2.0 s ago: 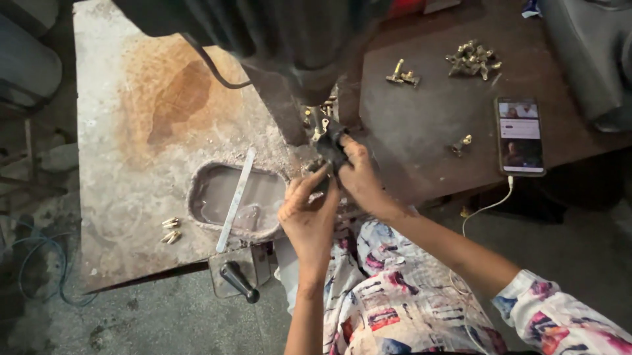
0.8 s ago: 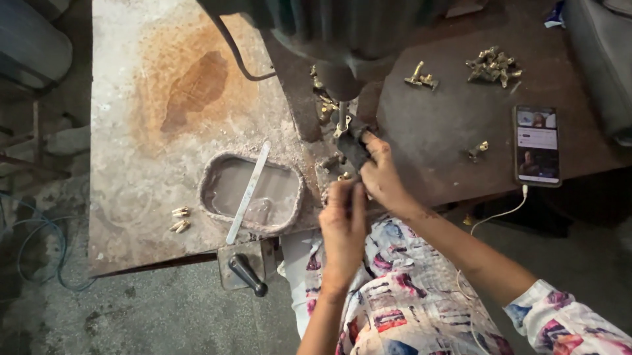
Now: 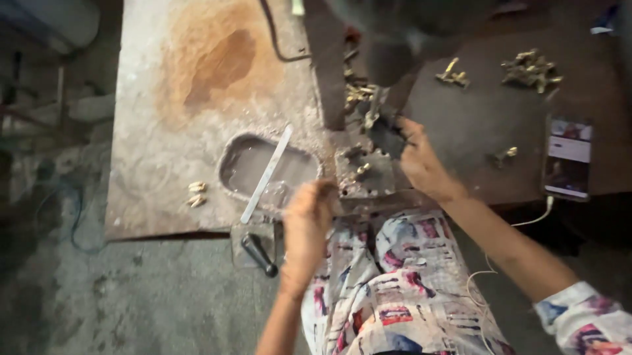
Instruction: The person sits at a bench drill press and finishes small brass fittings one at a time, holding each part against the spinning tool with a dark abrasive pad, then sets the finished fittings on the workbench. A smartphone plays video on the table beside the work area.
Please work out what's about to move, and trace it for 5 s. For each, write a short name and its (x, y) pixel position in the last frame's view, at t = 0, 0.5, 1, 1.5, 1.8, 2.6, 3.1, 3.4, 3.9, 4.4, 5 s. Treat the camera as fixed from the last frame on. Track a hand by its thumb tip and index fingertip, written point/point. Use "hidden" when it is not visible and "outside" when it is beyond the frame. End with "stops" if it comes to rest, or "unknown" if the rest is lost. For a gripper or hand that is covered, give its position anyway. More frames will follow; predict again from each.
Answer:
dark abrasive pad: (386, 136) (383, 143) (380, 138) (380, 136) (381, 135) (375, 139) (379, 138) (383, 137) (397, 172) (396, 147) (379, 139)
brass valve fitting: (361, 171) (361, 171) (361, 171) (361, 171) (361, 171) (361, 171) (361, 171) (361, 171) (361, 171) (361, 171) (368, 118)
small brass pin: hidden hidden hidden (333, 182) (345, 179) (338, 180) (333, 181) (325, 131) hidden hidden hidden
left hand: (328, 196)/(333, 184) (288, 188)/(293, 178) (301, 183)/(300, 177) (323, 192)/(323, 185) (346, 194)/(342, 182) (348, 161)/(347, 137) (339, 191)/(329, 174) (333, 150)/(317, 126) (346, 158)/(349, 138) (341, 173)/(340, 158) (362, 131)/(343, 106)
right hand: (396, 152)/(393, 122) (381, 154)/(365, 131) (370, 140)/(360, 120) (375, 146)/(365, 130) (377, 143)/(366, 126) (388, 157)/(384, 129) (387, 154)/(373, 130) (386, 143)/(379, 121) (410, 183)/(396, 169) (419, 152)/(401, 141) (384, 147)/(383, 130)

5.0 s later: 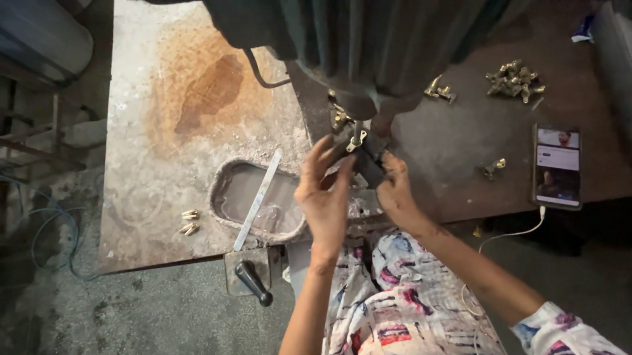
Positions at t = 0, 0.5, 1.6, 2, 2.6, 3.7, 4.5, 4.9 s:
dark abrasive pad: (368, 163) (358, 161) (366, 144) (371, 147) (358, 151) (374, 165) (367, 164) (365, 159)
brass valve fitting: (357, 141) (342, 145) (340, 140) (345, 142) (337, 137) (361, 145) (353, 145) (348, 142)
brass valve fitting: (445, 95) (445, 95) (386, 211) (376, 204) (362, 193) stops
small brass pin: hidden hidden (399, 194) (399, 194) hidden (296, 210) hidden hidden
left hand: (348, 162)/(328, 139) (435, 148)/(444, 125) (392, 218)/(394, 196) (354, 210)/(356, 186) (393, 230)/(398, 214) (291, 214)/(293, 205) (359, 215)/(355, 202) (359, 208)/(354, 182)
right hand: (374, 170)/(372, 154) (378, 178)/(369, 152) (373, 157)/(355, 135) (375, 161)/(349, 148) (373, 164)/(360, 140) (374, 171)/(360, 155) (376, 176)/(366, 150) (377, 174)/(374, 146)

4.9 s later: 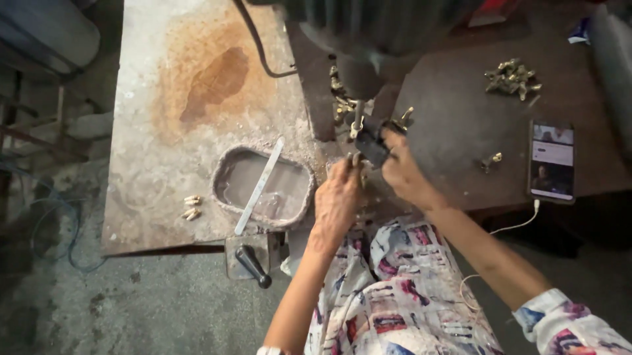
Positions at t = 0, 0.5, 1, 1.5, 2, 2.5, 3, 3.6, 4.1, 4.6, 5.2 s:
dark abrasive pad: (371, 144) (369, 152) (370, 154) (375, 156) (381, 158) (492, 84) (366, 179) (354, 156) (345, 133) (332, 145) (350, 141)
brass valve fitting: (355, 128) (356, 132) (359, 135) (362, 136) (364, 149) hidden hidden hidden hidden hidden hidden
brass valve fitting: (368, 173) (368, 173) (368, 173) (368, 173) (368, 173) (368, 173) (368, 167) (367, 161) (364, 129) (351, 138) (367, 125)
left hand: (364, 192)/(360, 165) (346, 175)/(346, 160) (345, 198)/(337, 183) (342, 195)/(333, 179) (343, 174)/(346, 158) (339, 188)/(336, 169) (349, 197)/(346, 177) (371, 175)/(362, 158) (375, 212)/(374, 185) (414, 129)/(414, 122) (393, 200)/(406, 180)
right hand: (383, 159)/(381, 131) (376, 165)/(375, 143) (370, 154)/(357, 144) (380, 166)/(361, 145) (381, 170)/(370, 152) (490, 97)/(458, 87) (382, 191)/(371, 183) (362, 178)/(357, 160) (347, 151)/(345, 133) (365, 130)/(356, 135) (351, 156)/(339, 151)

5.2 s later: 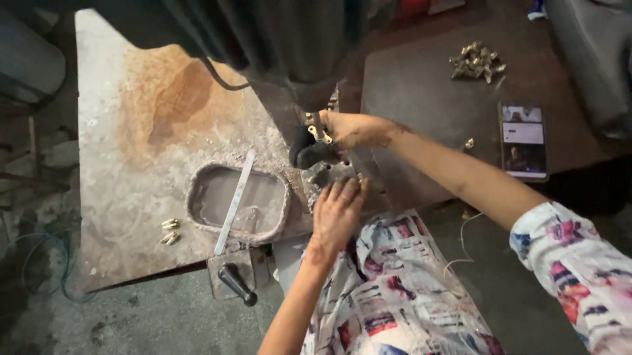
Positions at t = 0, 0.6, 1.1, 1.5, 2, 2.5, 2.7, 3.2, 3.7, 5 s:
dark abrasive pad: (308, 150) (307, 148) (301, 150) (303, 138) (307, 137) (302, 135) (308, 131) (298, 132) (305, 134) (346, 170)
brass valve fitting: (319, 133) (319, 133) (311, 136) (314, 145) (312, 146) (308, 143) (314, 139) (308, 136) (317, 141) (333, 161)
small brass pin: hidden (342, 163) (316, 183) (298, 197) (277, 213) (305, 214) (319, 205) (308, 194) (298, 183) hidden
left hand: (358, 201)/(365, 180) (328, 185)/(319, 172) (347, 188)/(348, 172) (264, 214)/(265, 205) (273, 210)/(274, 203) (302, 222)/(300, 213) (319, 220)/(313, 209) (304, 205)/(296, 194) (303, 197)/(296, 183) (332, 178)/(323, 162)
right hand: (310, 165)/(299, 161) (302, 158)/(293, 153) (302, 160)/(295, 154) (297, 142)/(294, 134) (302, 146)/(299, 127) (298, 138)/(296, 133) (300, 134)/(299, 128) (294, 146)/(290, 141) (300, 143)/(299, 138) (347, 168)/(350, 161)

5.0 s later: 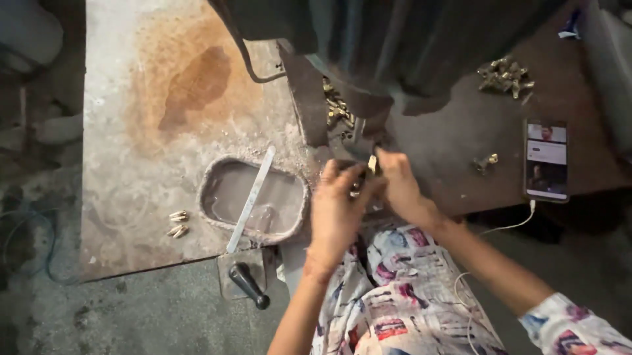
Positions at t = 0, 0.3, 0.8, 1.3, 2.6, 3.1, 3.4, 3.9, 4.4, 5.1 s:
dark abrasive pad: (372, 173) (399, 208) (392, 194) (390, 188) (443, 214) (396, 221) (366, 210) (343, 199) (416, 135) hidden
brass valve fitting: (371, 164) (380, 202) hidden hidden (415, 208) (389, 203) (348, 205) (324, 192) (355, 175) (348, 125)
small brass pin: hidden hidden hidden hidden (317, 208) (298, 200) (290, 196) (306, 192) hidden hidden
left hand: (369, 182)/(360, 165) (382, 212)/(370, 200) (359, 213)/(361, 193) (364, 212)/(361, 193) (320, 222)/(313, 208) (294, 207)/(292, 199) (282, 200)/(285, 192) (314, 204)/(312, 188) (357, 186)/(348, 171) (353, 134)/(343, 129)
right hand: (374, 170)/(377, 163) (418, 223)/(409, 203) (408, 208)/(400, 198) (408, 201)/(395, 188) (437, 224)/(422, 196) (406, 210)/(380, 208) (366, 221)/(358, 205) (359, 216)/(344, 193) (424, 174)/(416, 144) (386, 44)/(389, 20)

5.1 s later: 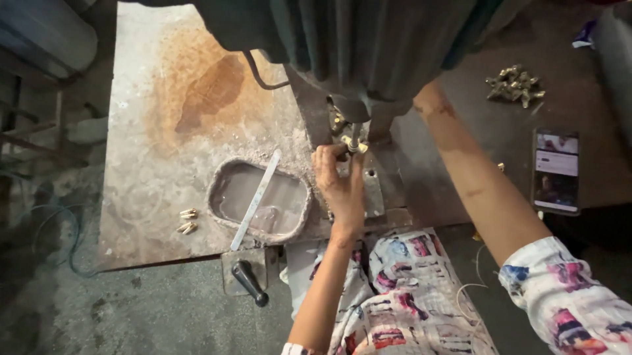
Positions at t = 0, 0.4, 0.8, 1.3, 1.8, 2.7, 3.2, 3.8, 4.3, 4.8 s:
brass valve fitting: (354, 145) (354, 149) (353, 151) (357, 148) (353, 144) (354, 145) (355, 147) (357, 149) (345, 194) (381, 221)
left hand: (360, 154)/(349, 148) (359, 155)/(349, 146) (357, 159)/(349, 146) (359, 159)/(353, 144) (358, 156)/(353, 140) (357, 158)/(349, 142) (357, 158)/(350, 143) (359, 159)/(351, 143) (345, 202)/(341, 184) (383, 236)/(374, 221)
right hand: (398, 63)/(401, 40) (389, 68)/(394, 47) (385, 64)/(391, 46) (389, 67)/(393, 49) (394, 68)/(394, 46) (392, 51)/(399, 29) (389, 56)/(399, 36) (391, 67)/(396, 46) (400, 70)/(420, 39) (395, 246)/(382, 224)

